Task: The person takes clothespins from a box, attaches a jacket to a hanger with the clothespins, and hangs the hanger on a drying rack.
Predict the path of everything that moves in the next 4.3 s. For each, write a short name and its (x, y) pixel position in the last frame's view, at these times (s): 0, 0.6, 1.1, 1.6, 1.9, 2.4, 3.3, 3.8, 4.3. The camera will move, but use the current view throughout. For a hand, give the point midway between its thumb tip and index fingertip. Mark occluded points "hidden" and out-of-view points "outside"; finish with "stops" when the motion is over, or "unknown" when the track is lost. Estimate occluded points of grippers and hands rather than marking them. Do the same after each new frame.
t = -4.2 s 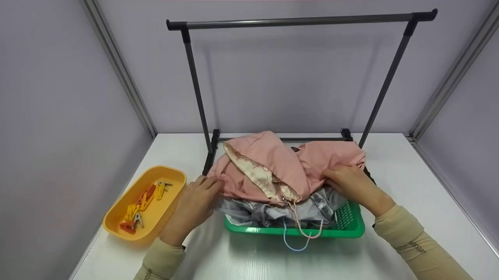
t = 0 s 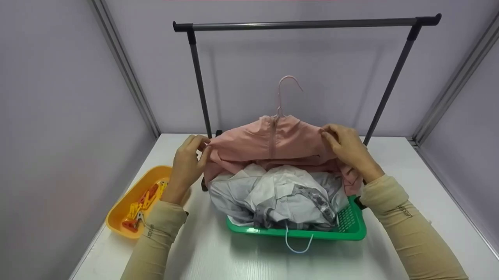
left hand: (208, 145) (195, 150) (178, 156) (167, 166) (164, 172) (164, 182) (163, 184) (160, 188) (157, 186)

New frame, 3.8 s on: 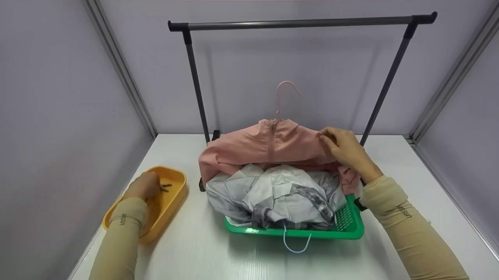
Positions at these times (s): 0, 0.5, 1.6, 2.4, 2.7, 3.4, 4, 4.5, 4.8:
yellow clothespin: hidden hidden hidden hidden (163, 179) (166, 159) (179, 148) (188, 144) (194, 141)
left hand: (158, 193) (155, 191) (160, 190) (163, 183) (163, 177) (167, 158) (176, 148) (185, 144) (189, 141)

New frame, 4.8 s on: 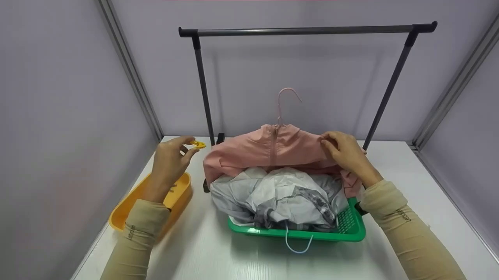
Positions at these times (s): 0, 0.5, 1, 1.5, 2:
yellow clothespin: (199, 145) (209, 142) (219, 140) (229, 140) (239, 136)
left hand: (194, 145) (205, 142) (216, 140) (225, 140) (234, 135)

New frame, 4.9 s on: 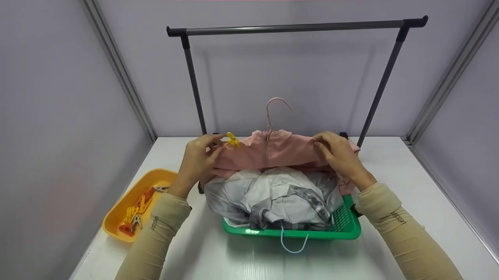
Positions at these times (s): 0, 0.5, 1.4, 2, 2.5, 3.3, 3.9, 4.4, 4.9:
left hand: (223, 142) (211, 144) (181, 154) (169, 157) (159, 164) (152, 181) (149, 198) (149, 198) unknown

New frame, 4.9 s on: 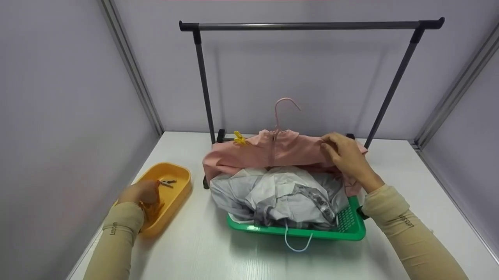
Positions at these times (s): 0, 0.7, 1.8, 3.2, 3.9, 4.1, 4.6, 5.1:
orange-yellow clothespin: hidden hidden (165, 194) (196, 157) (206, 146) (210, 145) (220, 142) (234, 137)

